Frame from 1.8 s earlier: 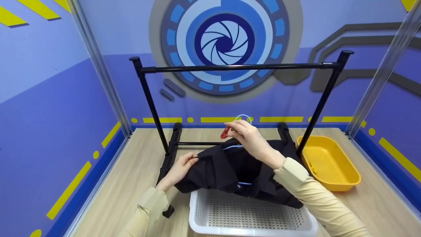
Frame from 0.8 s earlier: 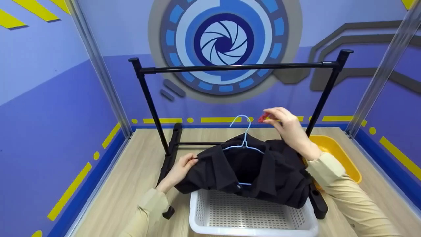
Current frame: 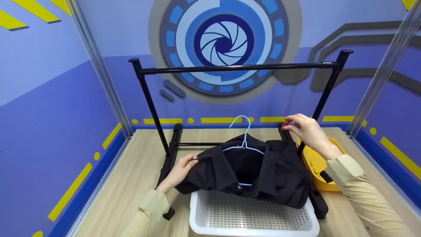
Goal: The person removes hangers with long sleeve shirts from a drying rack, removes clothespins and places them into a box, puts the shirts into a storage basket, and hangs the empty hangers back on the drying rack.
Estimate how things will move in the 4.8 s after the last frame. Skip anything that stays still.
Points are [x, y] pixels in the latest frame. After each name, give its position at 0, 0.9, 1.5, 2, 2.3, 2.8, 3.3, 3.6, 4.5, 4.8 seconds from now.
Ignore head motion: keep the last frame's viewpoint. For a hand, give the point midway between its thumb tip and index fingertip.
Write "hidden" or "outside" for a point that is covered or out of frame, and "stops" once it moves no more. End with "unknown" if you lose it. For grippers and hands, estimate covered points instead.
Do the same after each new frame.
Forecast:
red clothespin: [285, 124] [304, 141] [321, 153] [322, 164] [323, 168] stops
right hand: [287, 126] [304, 139] [320, 153] [321, 162] [322, 165] [321, 168] [321, 169] [322, 167] [316, 161] [309, 156]

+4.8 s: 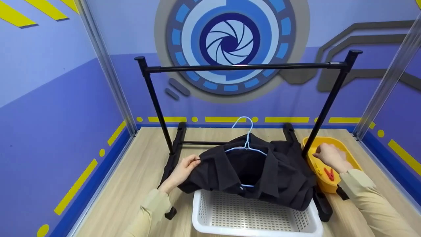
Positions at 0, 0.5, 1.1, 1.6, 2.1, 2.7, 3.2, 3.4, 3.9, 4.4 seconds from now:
light blue wire hanger: [247, 161] [247, 161] [247, 161] [247, 161] [247, 162] [247, 162] [245, 161] [242, 162] [237, 164] [235, 162]
left hand: [203, 165] [203, 164] [203, 165] [203, 165] [205, 164] [216, 161] [224, 161] [226, 161] [230, 159] [228, 154]
right hand: [314, 158] [301, 153] [288, 156] [283, 160] [279, 166] [281, 165] [278, 165] [276, 165] [272, 166] [272, 163]

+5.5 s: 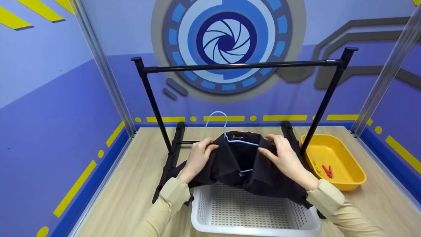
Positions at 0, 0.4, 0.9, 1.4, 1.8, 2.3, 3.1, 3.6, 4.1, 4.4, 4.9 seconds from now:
light blue wire hanger: [228, 154] [228, 153] [227, 153] [226, 153] [222, 154] [219, 154] [212, 149] stops
black long sleeve shirt: [243, 167] [243, 166] [242, 166] [242, 166] [240, 166] [239, 166] [237, 161] stops
left hand: [220, 147] [220, 147] [218, 147] [214, 147] [213, 146] [213, 146] [207, 145] stops
right hand: [265, 146] [261, 147] [272, 149] [280, 153] [280, 156] [282, 155] [282, 148] [277, 153] [279, 149] [281, 140] [281, 143]

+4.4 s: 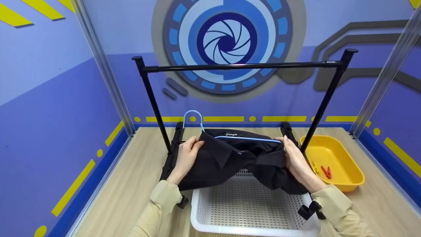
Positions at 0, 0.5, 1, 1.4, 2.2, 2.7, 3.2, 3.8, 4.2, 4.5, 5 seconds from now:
right hand: [281, 140] [281, 143] [283, 146] [284, 145] [279, 143] [281, 146] [287, 152] [282, 156] [275, 159] [269, 164] [259, 174]

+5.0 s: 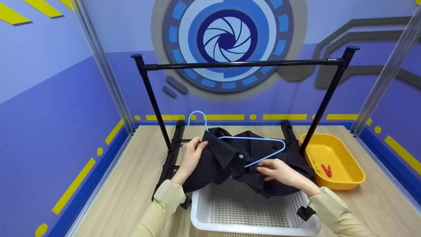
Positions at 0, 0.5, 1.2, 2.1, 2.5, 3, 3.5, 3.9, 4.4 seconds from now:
light blue wire hanger: [213, 150] [213, 151] [214, 152] [217, 155] [220, 156] [228, 155] [239, 152] [248, 151] [255, 152]
left hand: [208, 146] [207, 147] [208, 148] [213, 149] [215, 149] [217, 150] [216, 149] [214, 149] [213, 148]
right hand: [260, 172] [269, 164] [264, 146] [252, 150] [254, 155] [263, 154] [274, 152] [283, 153] [291, 154]

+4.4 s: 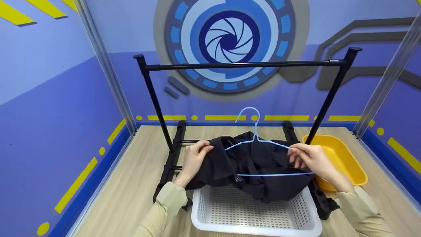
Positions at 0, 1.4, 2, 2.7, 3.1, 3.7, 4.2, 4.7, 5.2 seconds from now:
light blue wire hanger: [256, 153] [283, 134] [285, 130] [283, 129] [280, 131] stops
black long sleeve shirt: [244, 166] [243, 166] [250, 165] [255, 168] [254, 168] [253, 170] stops
left hand: [214, 149] [205, 149] [224, 143] [255, 146] [267, 164] [274, 193] [267, 208] [260, 175] [226, 135]
right hand: [292, 155] [321, 144] [320, 141] [317, 141] [315, 142] stops

